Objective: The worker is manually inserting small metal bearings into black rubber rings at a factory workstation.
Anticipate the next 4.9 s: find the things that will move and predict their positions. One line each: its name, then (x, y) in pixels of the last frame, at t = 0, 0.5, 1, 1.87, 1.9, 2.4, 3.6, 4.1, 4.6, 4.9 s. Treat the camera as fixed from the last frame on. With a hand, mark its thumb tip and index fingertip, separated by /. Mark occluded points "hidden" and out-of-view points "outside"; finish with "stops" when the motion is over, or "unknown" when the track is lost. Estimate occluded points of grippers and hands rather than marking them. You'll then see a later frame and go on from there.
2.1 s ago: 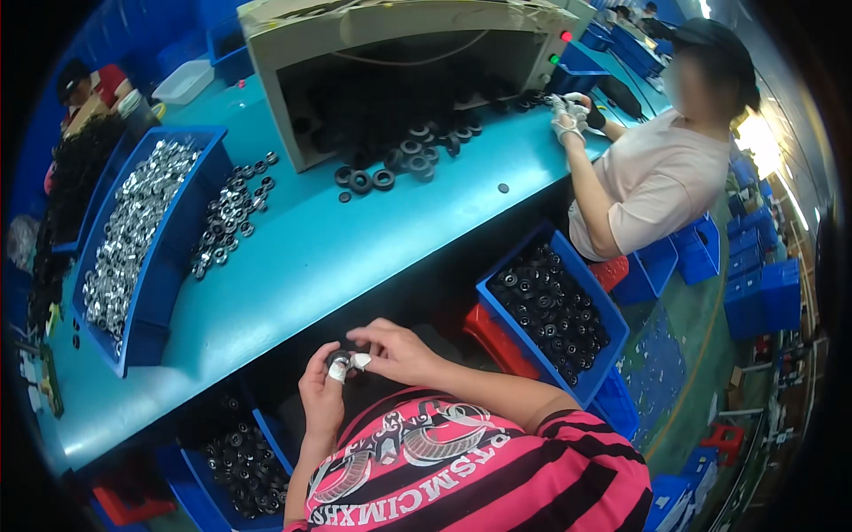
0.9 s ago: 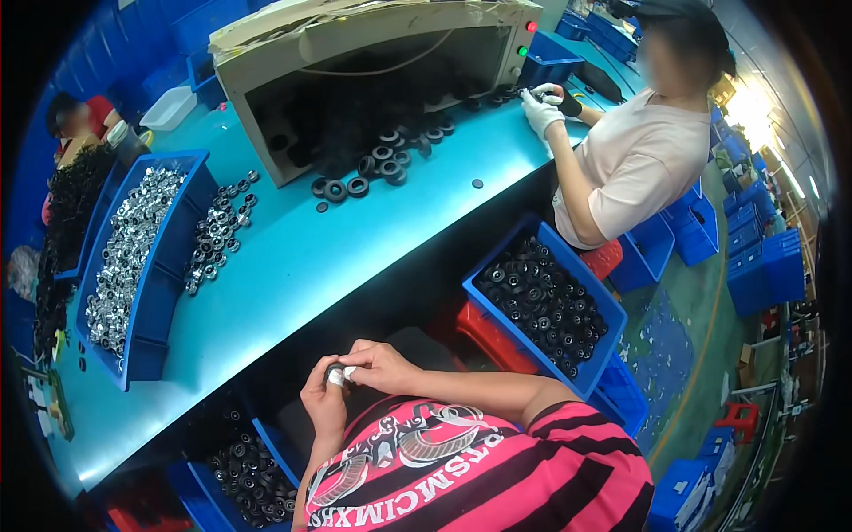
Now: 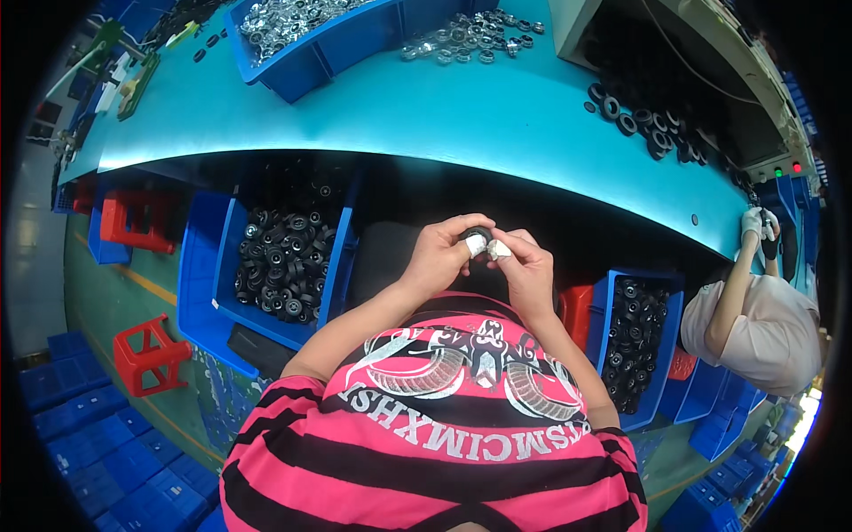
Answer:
left hand: (480, 242)/(489, 226) (464, 236)/(474, 222) (473, 255)/(480, 217) (467, 249)/(474, 212) (467, 249)/(474, 212) (471, 250)/(474, 217) (455, 145)/(464, 135) (450, 144)/(457, 136) (461, 139)/(466, 131) (463, 139)/(470, 127)
right hand: (494, 250)/(489, 233) (481, 247)/(475, 229) (482, 235)/(474, 225) (480, 246)/(474, 229) (480, 246)/(474, 230) (497, 239)/(480, 230) outside outside (584, 5)/outside (613, 33)/(611, 33)

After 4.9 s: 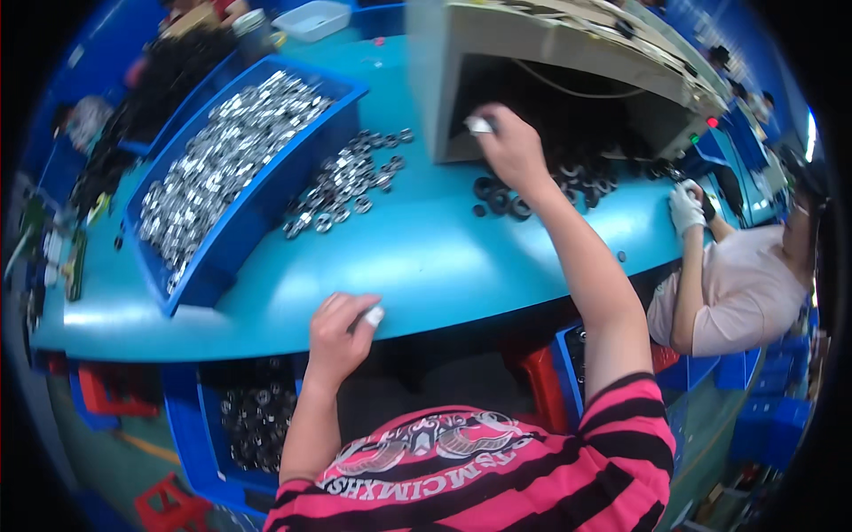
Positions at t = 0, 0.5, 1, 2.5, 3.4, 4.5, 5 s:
black rubber ring: (489, 125) (402, 299) (367, 314) (398, 371) (408, 377) stops
small shiny metal bearing: hidden hidden hidden (435, 377) (415, 378) stops
left hand: (371, 313)/(372, 301) (412, 317)/(393, 281) (387, 321)/(363, 300) (374, 368)/(405, 350) (388, 375)/(413, 356) (412, 377)/(410, 360) (413, 373)/(417, 358)
right hand: (476, 127)/(474, 125) (412, 256)/(377, 282) (398, 208)/(394, 184) (438, 391)/(432, 368) (424, 390)/(424, 382) (423, 394)/(410, 369) (424, 392)/(414, 369)

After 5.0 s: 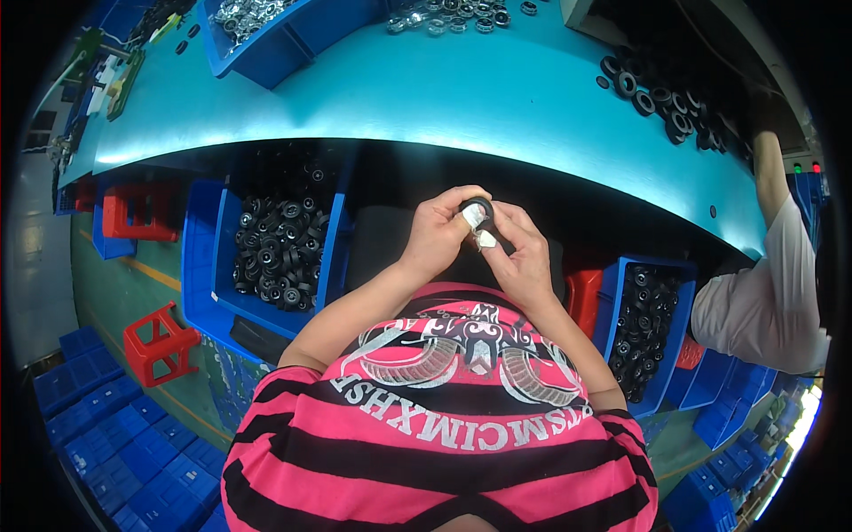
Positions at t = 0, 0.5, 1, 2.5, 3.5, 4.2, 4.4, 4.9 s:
black rubber ring: (478, 213) (493, 216) (501, 223) (490, 222) (483, 222) (488, 226) (485, 224) (348, 218)
small shiny metal bearing: (475, 214) hidden hidden (490, 222) (482, 222) (489, 227) (485, 224) (348, 218)
left hand: (479, 215)/(489, 201) (483, 223)/(497, 201) (479, 234)/(507, 205) (497, 246)/(502, 205) (480, 236)/(482, 207) (483, 237)/(489, 210) (487, 243)/(488, 214) (350, 238)/(345, 211)
right hand: (483, 240)/(483, 208) (496, 229)/(499, 206) (502, 231)/(498, 212) (508, 221)/(495, 195) (501, 234)/(489, 215) (494, 229)/(489, 215) (501, 221)/(491, 209) (561, 203)/(558, 187)

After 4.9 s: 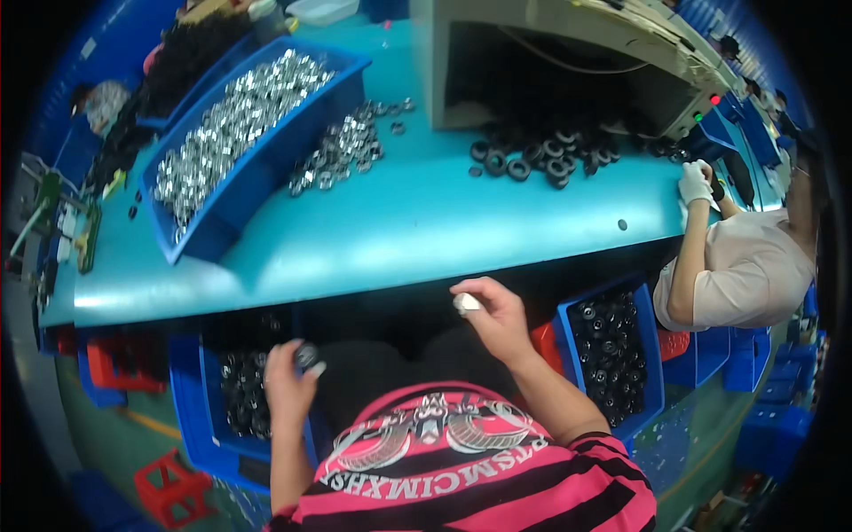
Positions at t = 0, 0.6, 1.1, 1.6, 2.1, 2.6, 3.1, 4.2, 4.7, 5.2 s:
left hand: (313, 374)/(302, 353) (477, 238)/(483, 226) (485, 240)/(491, 231) (484, 229)/(493, 221) stops
right hand: (462, 300)/(455, 288) (470, 77)/(474, 65) (505, 47)/(516, 42) (464, 40)/(475, 31) (501, 41)/(513, 35) (473, 33)/(486, 22) (440, 42)/(452, 25) (534, 40)/(548, 35) (480, 30)/(489, 22) (499, 35)/(506, 28)

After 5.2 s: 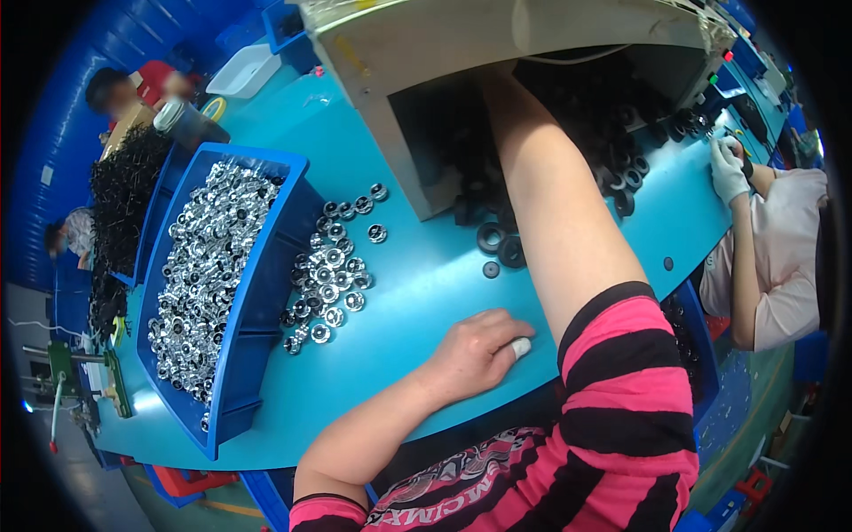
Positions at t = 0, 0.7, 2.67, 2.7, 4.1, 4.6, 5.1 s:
black rubber ring: hidden hidden hidden hidden (462, 277) (387, 393) (408, 450)
black rubber ring: hidden hidden hidden hidden (453, 251) (446, 335) (445, 338)
small shiny metal bearing: (377, 234) (377, 234) (377, 234) (377, 234) (377, 234) (377, 234) (378, 264)
left hand: (517, 346)/(526, 334) (519, 342)/(529, 332) (405, 119)/(361, 87) (407, 123)/(366, 90) (473, 329)/(423, 265) (416, 402)/(381, 376) (434, 458)/(405, 435)
right hand: (451, 42)/(455, 29) (434, 68)/(425, 52) (433, 100)/(428, 83) (434, 102)/(429, 85) (465, 220)/(430, 214) (455, 317)/(437, 294) (381, 330)/(359, 307)

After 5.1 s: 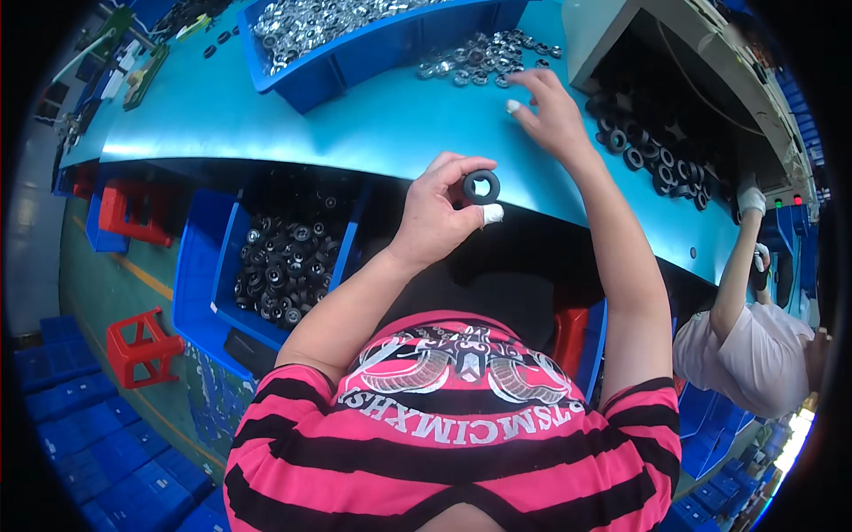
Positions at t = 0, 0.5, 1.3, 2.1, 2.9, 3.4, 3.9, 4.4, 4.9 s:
black rubber ring: (481, 188) (461, 230) (458, 254) (466, 255) (461, 250) (460, 251) (458, 254) (466, 254) (460, 250)
small shiny metal bearing: (528, 81) (512, 98) (491, 260) (470, 258) (461, 255) stops
left hand: (495, 212)/(493, 169) (460, 244)/(475, 216) (435, 248)/(473, 239) (453, 254)/(473, 240) (466, 255)/(472, 240) (459, 253)/(469, 239) (462, 260)/(466, 238) (468, 273)/(472, 237) (437, 233)/(477, 256)
right hand: (513, 107)/(511, 82) (503, 108)/(503, 93) (493, 278)/(498, 249) (475, 275)/(481, 264) (466, 283)/(466, 250) (471, 272)/(467, 247) (469, 273)/(466, 251) (480, 263)/(469, 258) (479, 262)/(474, 245)

